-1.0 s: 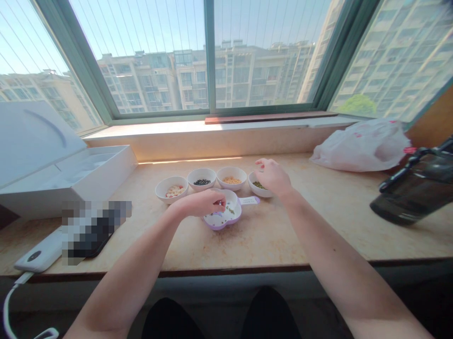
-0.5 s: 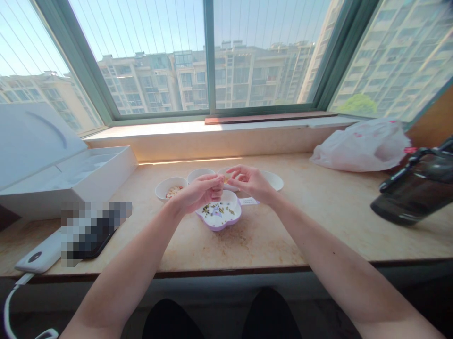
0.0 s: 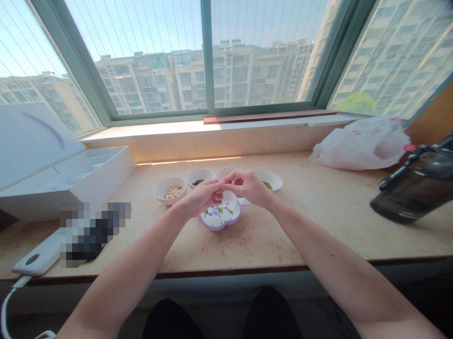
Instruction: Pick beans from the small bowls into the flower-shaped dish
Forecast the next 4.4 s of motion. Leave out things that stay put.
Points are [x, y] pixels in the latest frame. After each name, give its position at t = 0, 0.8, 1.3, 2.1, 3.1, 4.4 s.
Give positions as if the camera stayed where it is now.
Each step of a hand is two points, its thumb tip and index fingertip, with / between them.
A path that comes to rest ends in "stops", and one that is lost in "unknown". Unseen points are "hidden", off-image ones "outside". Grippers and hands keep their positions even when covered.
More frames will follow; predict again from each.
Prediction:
small green mung bean: [224, 185] [248, 165] [256, 165] hidden hidden hidden
small green mung bean: hidden hidden hidden [224, 183] [245, 166] hidden
left hand: [231, 183]/[227, 188] [219, 225]/[225, 223] [221, 220]/[220, 226] [231, 183]/[223, 190] [225, 213]/[227, 211] [229, 179]/[223, 190]
right hand: [220, 186]/[222, 187] [245, 160]/[248, 173] [255, 165]/[256, 169] [223, 186]/[222, 182] [245, 165]/[243, 169] [249, 166]/[250, 168]

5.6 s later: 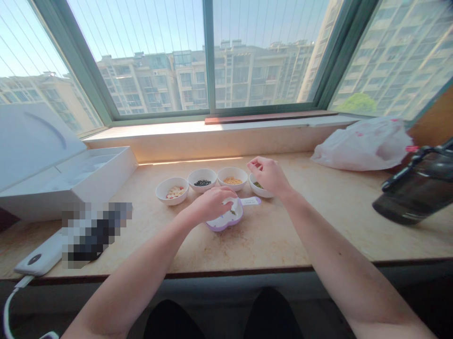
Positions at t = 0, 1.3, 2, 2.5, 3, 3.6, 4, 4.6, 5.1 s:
small green mung bean: hidden hidden [225, 183] [234, 173] [262, 169] hidden hidden hidden hidden
left hand: [231, 204]/[239, 203] [229, 199]/[224, 205] [231, 178]/[229, 185] [233, 191]/[233, 193] [234, 217]/[235, 220] [233, 201]/[231, 206] [233, 179]/[226, 187] [233, 183]/[229, 187] [232, 184]/[227, 188]
right hand: [249, 165]/[247, 169] [251, 173]/[253, 175] [225, 185]/[224, 180] [232, 174]/[233, 177] [262, 171]/[261, 172] [255, 170]/[255, 171] [238, 171]/[236, 172] [228, 186]/[226, 184] [227, 183]/[228, 183]

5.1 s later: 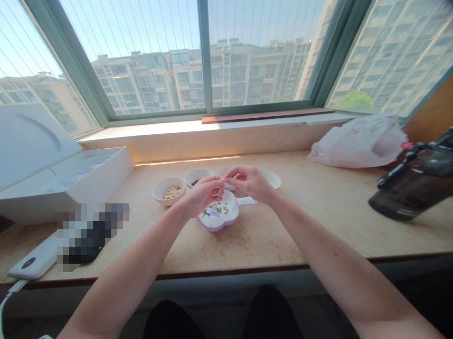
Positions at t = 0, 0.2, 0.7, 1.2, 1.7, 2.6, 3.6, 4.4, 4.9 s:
small green mung bean: [224, 179] [233, 170] [256, 169] hidden hidden hidden hidden hidden hidden
small green mung bean: hidden hidden hidden hidden [220, 179] [226, 184] [253, 167] hidden hidden
left hand: [229, 183]/[224, 188] [229, 196]/[227, 200] [224, 214]/[224, 215] [225, 206]/[223, 212] [227, 178]/[220, 186] [229, 183]/[225, 186] unknown
right hand: [223, 182]/[225, 182] [230, 172]/[232, 174] [257, 171]/[256, 172] [253, 173]/[254, 173] [235, 171]/[235, 174] [224, 182]/[224, 185] [255, 170]/[253, 171] [234, 175]/[232, 177] [220, 188]/[223, 187]

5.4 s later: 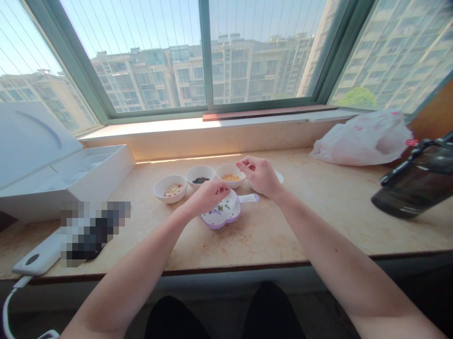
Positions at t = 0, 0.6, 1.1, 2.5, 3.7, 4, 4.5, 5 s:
small green mung bean: [237, 165] [256, 167] hidden hidden hidden hidden hidden hidden
small black bean: hidden hidden hidden hidden hidden hidden [219, 174] [212, 168]
left hand: [231, 193]/[231, 197] [231, 215]/[234, 219] [236, 195]/[232, 202] [221, 199]/[227, 202] [216, 203]/[220, 206] [217, 204]/[220, 206] [226, 186]/[221, 184] [214, 171]/[207, 170]
right hand: [236, 164]/[236, 171] [257, 170]/[256, 170] [249, 166]/[249, 169] [236, 169]/[241, 178] [255, 174]/[257, 176] [253, 175]/[254, 176] [241, 170]/[242, 174] [224, 191]/[223, 192]

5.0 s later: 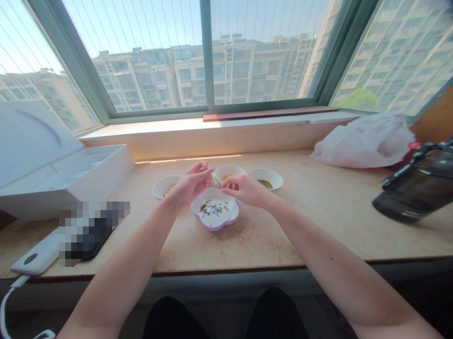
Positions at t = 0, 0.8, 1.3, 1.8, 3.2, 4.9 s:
small black bean: [212, 169] [200, 169] hidden hidden hidden hidden
left hand: [214, 172]/[206, 172] [199, 175]/[202, 172] [197, 173]/[202, 173] [191, 176]/[198, 176] [199, 183]/[197, 186] [199, 178]/[203, 183]
right hand: [223, 192]/[222, 194] [223, 203]/[222, 209] [223, 203]/[220, 208] [241, 159]/[241, 164] [253, 176]/[251, 176] [236, 178]/[234, 182]

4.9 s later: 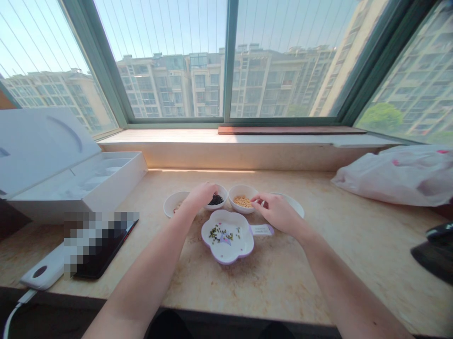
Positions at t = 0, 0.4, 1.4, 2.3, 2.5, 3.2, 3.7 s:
left hand: [210, 195]/[214, 200] [211, 198]/[213, 199] [214, 197]/[215, 201] [245, 200]/[242, 202] [252, 205]/[250, 207] [212, 197]/[212, 202] [212, 199]/[211, 204]
right hand: [252, 204]/[249, 206] [251, 206]/[248, 210] [249, 208]/[245, 210] [247, 207]/[242, 199] [246, 205]/[245, 204] [279, 198]/[282, 204] [284, 205]/[281, 205]

